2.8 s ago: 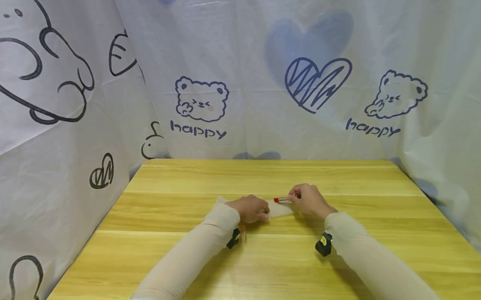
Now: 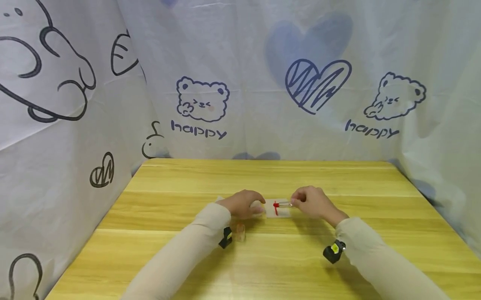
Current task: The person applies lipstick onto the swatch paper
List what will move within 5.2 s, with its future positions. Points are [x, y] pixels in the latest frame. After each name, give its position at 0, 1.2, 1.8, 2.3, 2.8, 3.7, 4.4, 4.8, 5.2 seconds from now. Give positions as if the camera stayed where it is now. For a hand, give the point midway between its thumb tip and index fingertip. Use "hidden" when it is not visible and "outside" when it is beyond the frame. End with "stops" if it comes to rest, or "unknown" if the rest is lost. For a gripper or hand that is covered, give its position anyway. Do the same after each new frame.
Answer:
red lipstick in silver tube: [285, 204] [262, 203] [260, 202] [259, 206] [264, 204] [275, 207] stops
clear pinkish lipstick cap: [240, 232] [240, 232] [240, 232] [240, 232] [240, 232] [240, 232] [247, 234] [251, 235] [253, 234]
left hand: [262, 203] [258, 201] [256, 197] [250, 199] [251, 200] [240, 226] [247, 230] [250, 229] [253, 228]
right hand: [287, 199] [269, 198] [263, 199] [255, 205] [261, 204] [272, 207] stops

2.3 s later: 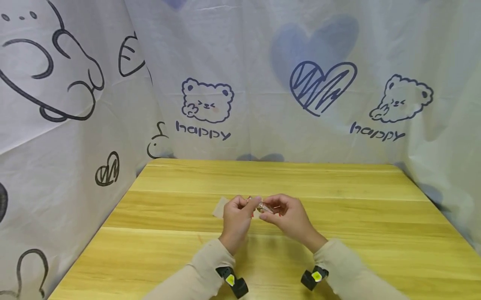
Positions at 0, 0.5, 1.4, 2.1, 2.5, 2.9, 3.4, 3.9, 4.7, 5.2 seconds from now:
red lipstick in silver tube: [262, 208] [268, 205] [278, 208] [278, 209] [278, 209] [278, 208] [277, 207] [273, 212] [266, 214] [262, 216]
clear pinkish lipstick cap: [245, 234] [245, 234] [245, 234] [250, 235] [254, 236] [256, 235] [254, 216] [250, 213] [252, 216] [252, 217]
left hand: [253, 200] [255, 201] [243, 227] [250, 232] [253, 231] [256, 230] [253, 218] [251, 212] [256, 213] [258, 215]
right hand: [259, 206] [265, 205] [276, 209] [276, 209] [276, 210] [277, 209] [274, 206] [272, 210] [266, 211] [264, 213]

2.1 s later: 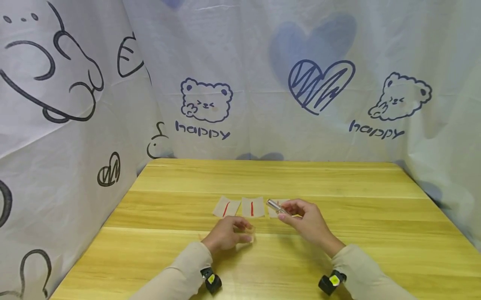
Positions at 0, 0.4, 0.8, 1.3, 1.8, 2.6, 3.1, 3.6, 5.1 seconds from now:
red lipstick in silver tube: [277, 208] [277, 207] [278, 207] [276, 205] [272, 210] [265, 213] [262, 215] [261, 217] [303, 203]
clear pinkish lipstick cap: [250, 233] [254, 235] [256, 233] [253, 215] [250, 211] [251, 214] [251, 216] [253, 217] [302, 198]
left hand: [250, 230] [253, 229] [255, 228] [252, 217] [250, 211] [255, 212] [257, 214] [258, 215] [226, 225]
right hand: [275, 208] [275, 208] [276, 207] [273, 205] [271, 208] [265, 209] [263, 211] [263, 214] [294, 201]

